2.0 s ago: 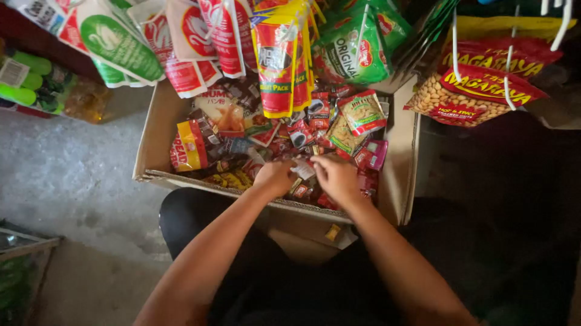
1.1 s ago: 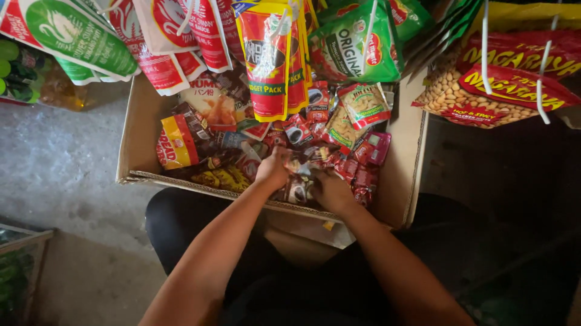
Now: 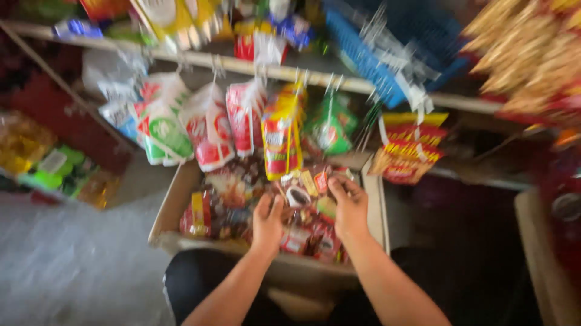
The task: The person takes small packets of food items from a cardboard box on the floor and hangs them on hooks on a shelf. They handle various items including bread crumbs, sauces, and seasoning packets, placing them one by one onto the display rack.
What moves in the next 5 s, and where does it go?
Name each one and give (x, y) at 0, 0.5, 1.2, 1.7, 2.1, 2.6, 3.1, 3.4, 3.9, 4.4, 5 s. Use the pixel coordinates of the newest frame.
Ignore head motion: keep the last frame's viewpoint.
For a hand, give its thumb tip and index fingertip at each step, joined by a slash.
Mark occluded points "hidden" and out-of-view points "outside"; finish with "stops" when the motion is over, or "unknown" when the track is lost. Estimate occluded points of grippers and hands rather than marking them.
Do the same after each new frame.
brown Great Taste coffee sachet: (304, 187) (348, 74) outside outside outside outside stops
brown Great Taste coffee sachet: hidden hidden hidden hidden hidden hidden hidden (303, 226) (301, 227) (303, 213) (361, 70)
left hand: (279, 197)/(282, 192) (336, 109)/(315, 52) outside outside outside (353, 44)/outside (305, 211)/(307, 205) (294, 235)/(289, 209) (290, 233)/(283, 228) (298, 226)/(288, 207) (345, 88)/(331, 55)
right hand: (331, 181)/(329, 180) (375, 53)/(371, 49) outside outside outside (381, 40)/outside (317, 206)/(313, 201) (310, 240)/(310, 232) (308, 238)/(309, 235) (312, 227)/(314, 221) (376, 93)/(376, 74)

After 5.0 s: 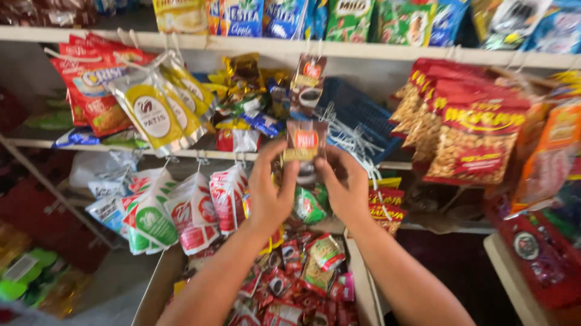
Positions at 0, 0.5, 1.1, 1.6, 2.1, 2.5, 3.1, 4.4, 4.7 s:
brown Great Taste coffee sachet: (305, 151) (316, 95) (316, 93) (321, 99) hidden hidden hidden hidden (306, 97)
brown Great Taste coffee sachet: hidden hidden hidden hidden hidden hidden hidden (306, 273) (305, 244)
left hand: (294, 163)/(283, 145) (305, 106)/(293, 85) (305, 107)/(296, 82) (305, 112)/(298, 86) (307, 222)/(309, 211) (287, 284)/(287, 275) (273, 273)/(278, 262) (301, 273)/(284, 250) (298, 244)/(285, 221)
right hand: (319, 164)/(318, 152) (330, 110)/(331, 98) (331, 109)/(338, 103) (319, 121)/(329, 97) (313, 222)/(309, 211) (310, 290)/(308, 280) (304, 304)/(300, 289) (312, 265)/(306, 261) (320, 234)/(315, 222)

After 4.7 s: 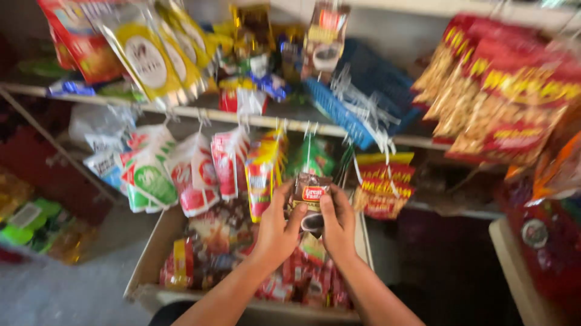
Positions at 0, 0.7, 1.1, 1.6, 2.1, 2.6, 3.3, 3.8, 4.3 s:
brown Great Taste coffee sachet: (310, 205) (330, 32) (328, 39) (331, 39) hidden hidden hidden hidden (323, 59)
brown Great Taste coffee sachet: hidden hidden hidden hidden hidden hidden (236, 227) (266, 247) (289, 245)
left hand: (304, 203)/(292, 180) (318, 30)/outside (318, 43)/outside (317, 67)/(316, 13) (265, 217)/(269, 208) (250, 248)/(246, 225) (245, 229)/(243, 227) (269, 257)/(268, 256) (279, 239)/(271, 228)
right hand: (327, 196)/(323, 184) (360, 5)/(344, 1) (349, 36)/(363, 24) (341, 61)/(350, 29) (279, 208)/(275, 197) (264, 258)/(262, 238) (265, 245)/(269, 228) (266, 239)/(264, 229) (303, 232)/(275, 248)

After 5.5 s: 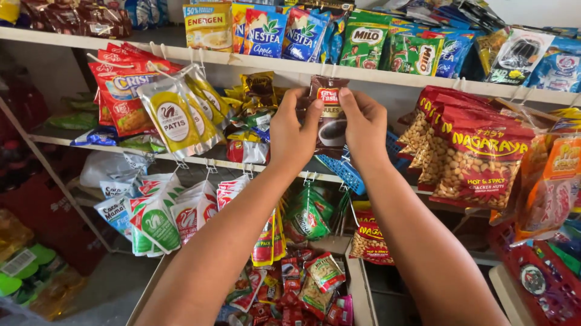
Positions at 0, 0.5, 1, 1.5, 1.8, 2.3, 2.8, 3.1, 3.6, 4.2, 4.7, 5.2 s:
brown Great Taste coffee sachet: (330, 113) (325, 115) (319, 119) (322, 120) (323, 131) (323, 118) (326, 121) (324, 114) (325, 115) hidden hidden hidden
brown Great Taste coffee sachet: hidden hidden hidden hidden hidden hidden hidden hidden hidden hidden (201, 282) (216, 287)
left hand: (321, 101)/(310, 93) (311, 100)/(306, 97) (311, 98)/(310, 91) (314, 94)/(318, 88) (323, 104)/(332, 94) (318, 90)/(327, 88) (321, 94)/(329, 93) (317, 97)/(305, 95) (320, 114)/(304, 109) (268, 282)/(267, 274) (215, 296)/(216, 281) (227, 302)/(226, 298)
right hand: (346, 90)/(333, 95) (340, 92)/(330, 100) (334, 95)/(331, 97) (337, 95)/(330, 87) (346, 103)/(344, 96) (339, 87)/(334, 83) (340, 91)/(336, 87) (340, 108)/(354, 96) (335, 139)/(337, 114) (272, 269)/(268, 263) (264, 317)/(260, 311) (266, 318)/(262, 315)

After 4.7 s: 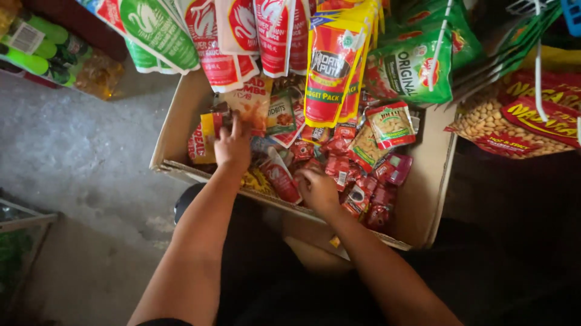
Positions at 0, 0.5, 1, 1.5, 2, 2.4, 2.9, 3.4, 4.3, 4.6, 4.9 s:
brown Great Taste coffee sachet: (227, 122) (245, 129) (332, 189) (368, 202) hidden hidden hidden hidden hidden hidden hidden
left hand: (245, 141)/(245, 123) (259, 148)/(257, 143) (333, 222)/(318, 213) (358, 194)/(349, 165) unknown
right hand: (301, 180)/(297, 173) (303, 178)/(298, 173) (341, 168)/(322, 168) (378, 179)/(372, 162) unknown

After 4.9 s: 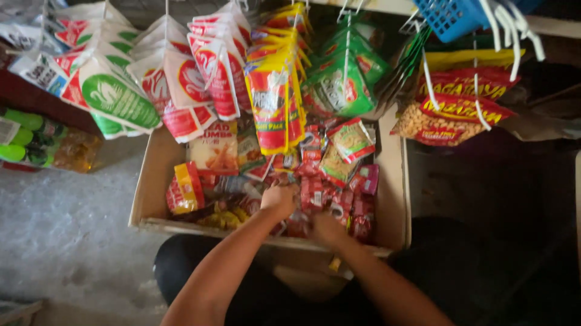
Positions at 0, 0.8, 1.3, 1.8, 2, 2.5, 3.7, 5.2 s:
brown Great Taste coffee sachet: hidden hidden (304, 191) (310, 183) (316, 172) (338, 161) hidden hidden
left hand: (297, 196)/(296, 192) (297, 138)/(302, 126) (298, 204)/(309, 190) (292, 236)/(308, 227) (280, 227)/(284, 210) (320, 134)/(319, 110) unknown
right hand: (304, 227)/(303, 219) (302, 223)/(301, 217) (313, 203)/(310, 204) (322, 199)/(315, 185) (328, 192)/(326, 170) (351, 178)/(372, 99) unknown

